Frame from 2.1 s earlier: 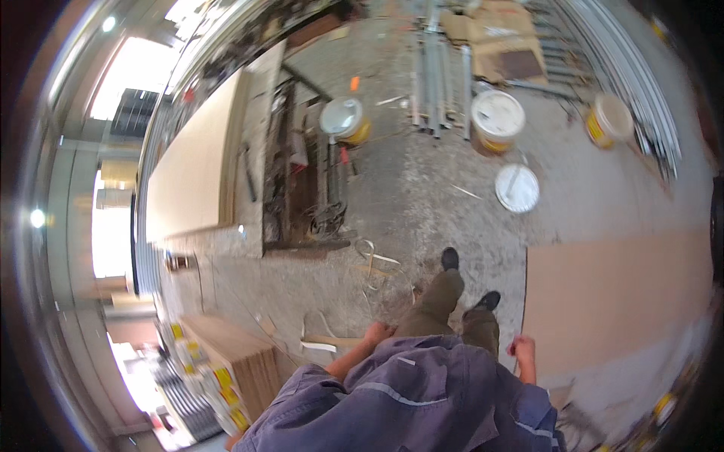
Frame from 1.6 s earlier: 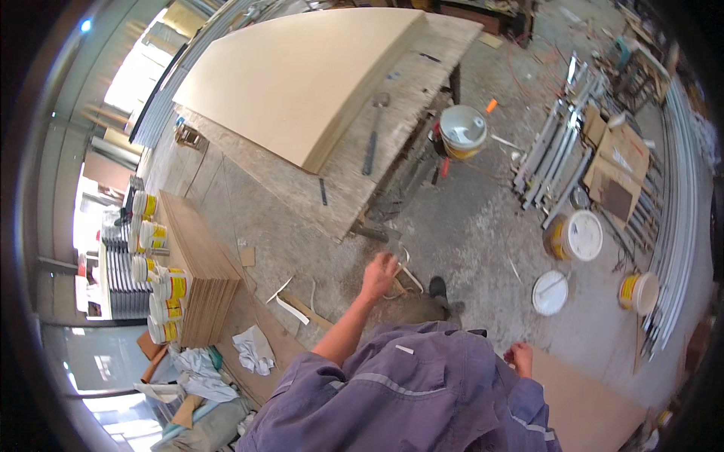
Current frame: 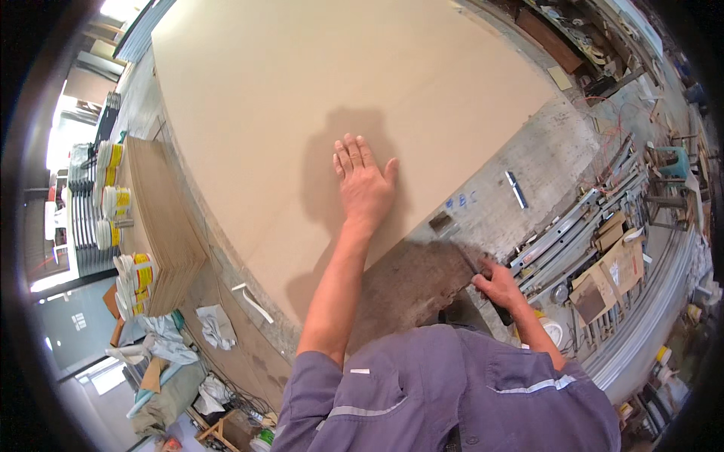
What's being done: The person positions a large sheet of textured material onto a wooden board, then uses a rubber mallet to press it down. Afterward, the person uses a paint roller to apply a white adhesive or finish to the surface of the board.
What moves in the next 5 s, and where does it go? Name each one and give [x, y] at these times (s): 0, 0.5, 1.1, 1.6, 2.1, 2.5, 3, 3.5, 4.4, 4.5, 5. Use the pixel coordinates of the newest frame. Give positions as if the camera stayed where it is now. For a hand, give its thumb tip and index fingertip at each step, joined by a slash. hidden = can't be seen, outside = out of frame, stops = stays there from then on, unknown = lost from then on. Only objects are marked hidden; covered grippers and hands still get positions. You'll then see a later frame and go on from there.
mallet with black grip: [467, 260] [456, 260] [470, 254] [473, 177] [416, 137] [357, 180] [316, 221] [294, 247] [316, 236] [326, 231] [297, 245]
left hand: [394, 161]/[357, 139] [506, 75]/[480, 45] [440, 120]/[414, 94] [304, 237]/[278, 223] [291, 254]/[267, 242] [291, 251]/[266, 240] [292, 254]/[268, 242] [291, 255]/[269, 245] [303, 255]/[274, 237] [269, 253]/[251, 246] [267, 318]/[264, 312]
right hand: [477, 279]/[480, 261] [473, 295]/[475, 293] [486, 295]/[486, 291] [496, 217]/[491, 192] [432, 168]/[433, 142] [387, 216]/[384, 191] [347, 249]/[348, 224] [326, 262]/[318, 238] [336, 261]/[341, 233] [347, 257]/[352, 229] [329, 269]/[327, 241]

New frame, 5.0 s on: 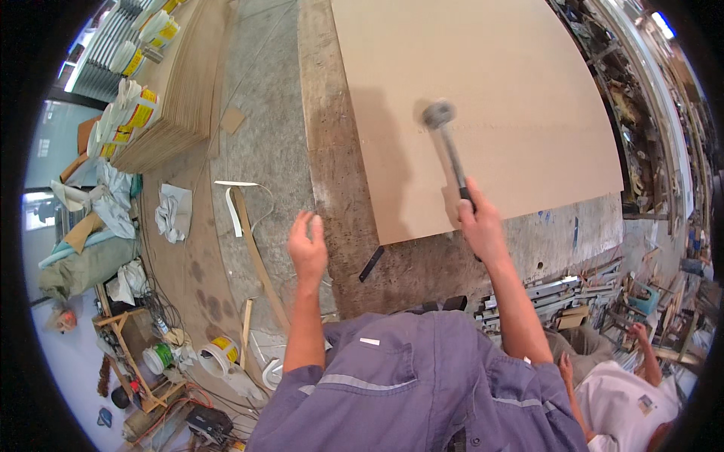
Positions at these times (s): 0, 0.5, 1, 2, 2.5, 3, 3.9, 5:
mallet with black grip: [455, 162] [410, 167] [550, 173] [591, 155] [591, 150] [558, 158] [530, 152] [504, 157]
left hand: [317, 221]/[309, 213] [397, 225]/[394, 204] [389, 179]/[371, 149] [471, 154]/[454, 123] [473, 152]/[458, 123] [467, 146]/[456, 128] [467, 143]/[459, 130] [430, 163]/[421, 141]
right hand: [464, 202]/[472, 177] [429, 204]/[428, 179] [543, 198]/[547, 186] [586, 173]/[585, 163] [584, 170]/[582, 162] [556, 184]/[554, 170] [536, 189]/[536, 168] [509, 193]/[511, 171]

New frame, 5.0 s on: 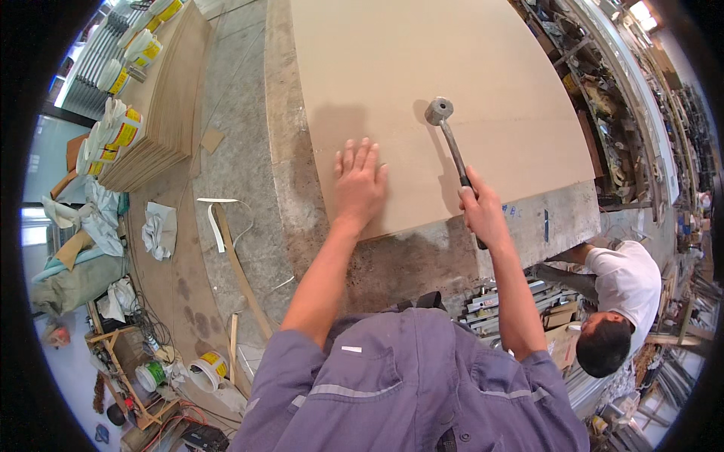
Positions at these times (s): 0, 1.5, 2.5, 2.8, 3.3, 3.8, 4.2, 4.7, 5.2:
mallet with black grip: [455, 154] [506, 151] [470, 259] [470, 259] [470, 259] [470, 259] [464, 257] [495, 271] [499, 267]
left hand: [383, 166]/[374, 145] [371, 185]/[360, 161] [362, 183]/[355, 160] [362, 183]/[354, 161] [389, 225]/[383, 202] [433, 268]/[441, 251] [403, 265]/[406, 262] [455, 267]/[455, 263] [481, 269]/[495, 258]
right hand: [464, 188]/[467, 168] [504, 173]/[511, 159] [436, 286]/[428, 283] [437, 316]/[434, 320] [454, 361]/[451, 359] [434, 352]/[433, 347] [427, 349]/[426, 343] [436, 328]/[433, 323] [434, 328]/[427, 331]

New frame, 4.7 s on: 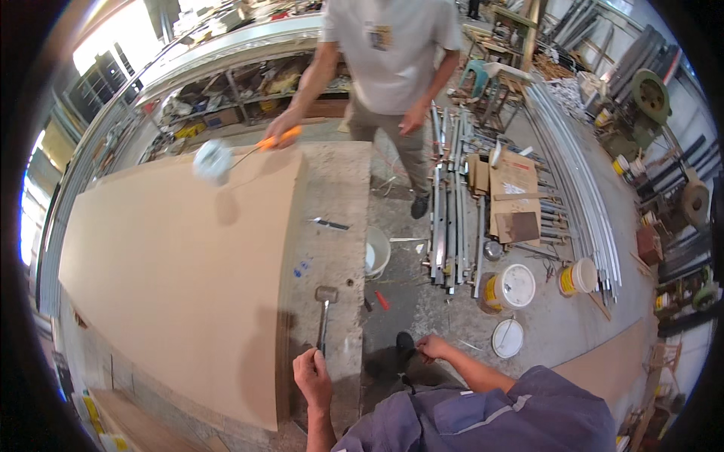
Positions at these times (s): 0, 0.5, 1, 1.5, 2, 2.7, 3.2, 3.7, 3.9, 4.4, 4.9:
mallet with black grip: [324, 328] [329, 316] [321, 312] [307, 343] [313, 339] [315, 338] [323, 324] [317, 333] [316, 345] [304, 361] [304, 361]
paint roller with red handle: [377, 292] [377, 292] [377, 292] [374, 277] [371, 263] [381, 268] [401, 286] [399, 248] [408, 238] [413, 233] [166, 350]
left hand: [318, 356]/[316, 354] [343, 318]/[334, 304] [334, 328]/[313, 324] [322, 351]/[299, 347] [324, 341]/[301, 340] [331, 342]/[310, 338] [342, 328]/[330, 311] [341, 316]/[330, 298] [340, 319]/[328, 302] outside outside
right hand: [419, 349]/[414, 349] [429, 340]/[431, 346] [391, 306]/[396, 305] [371, 312]/[376, 306] [373, 278]/[374, 277] [381, 267]/[380, 271] [392, 266]/[390, 271] [402, 250]/[403, 259] [420, 246]/[419, 253] [449, 293]/[430, 293] [201, 376]/[197, 382]

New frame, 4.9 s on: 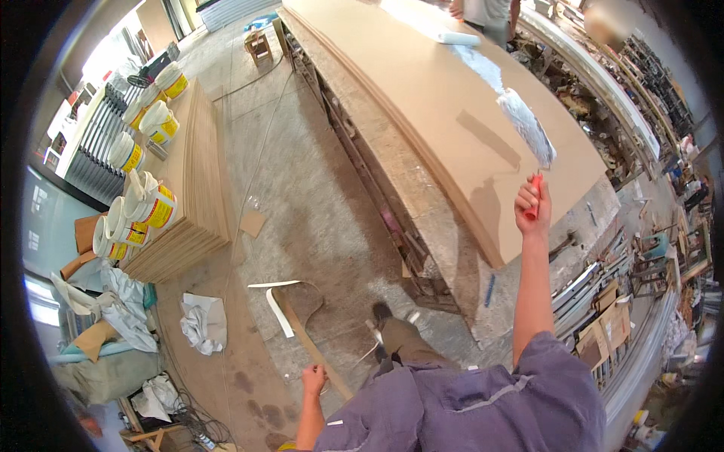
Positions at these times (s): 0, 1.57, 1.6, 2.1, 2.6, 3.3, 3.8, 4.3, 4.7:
paint roller with red handle: [531, 140] outside [336, 1] outside outside outside outside outside outside
left hand: [321, 366]/[322, 367] [227, 152]/[228, 158] [229, 153]/[230, 158] [235, 107]/[235, 114] [229, 77]/[230, 81] [233, 60]/[232, 65] [254, 35]/[253, 38] stops
right hand: [544, 180]/[535, 177] [340, 3]/[337, 7] [339, 3]/[337, 7] outside outside/[322, 2] outside [287, 2]/[292, 4] outside outside

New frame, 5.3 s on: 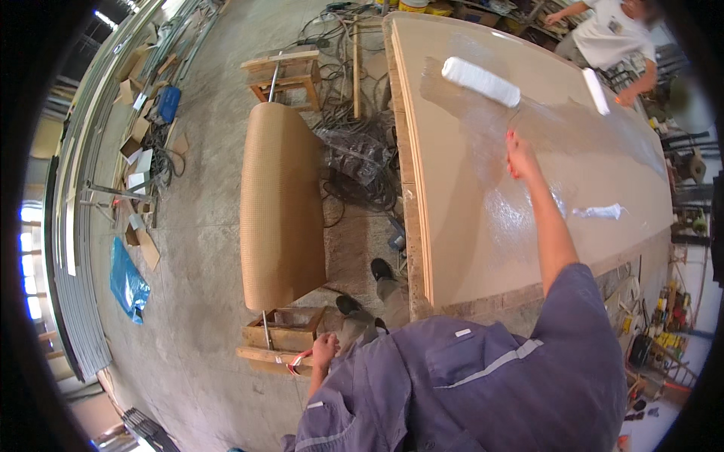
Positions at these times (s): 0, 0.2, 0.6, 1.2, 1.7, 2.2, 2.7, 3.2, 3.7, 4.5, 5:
paint roller with red handle: [486, 89] [489, 161] [489, 270] [452, 66] [459, 149] [484, 244] [439, 34] [451, 113] [480, 292] [484, 288] [482, 282]
left hand: [333, 335]/[335, 337] [327, 321]/[328, 324] [321, 319]/[322, 322] [318, 333]/[322, 336] [315, 320]/[317, 322] [316, 321]/[317, 322] [314, 342]/[318, 342] [310, 328]/[313, 332] [318, 332]/[318, 334] [317, 335]/[318, 336] [429, 346]/[426, 329]
right hand: [509, 135]/[506, 144] [516, 227]/[510, 225] [512, 333]/[507, 327] [481, 102]/[479, 113] [495, 211]/[490, 213] [509, 304]/[503, 305] [465, 62]/[467, 75] [493, 165]/[489, 171] [512, 350]/[509, 341] [497, 352]/[495, 343] [432, 335]/[425, 324]

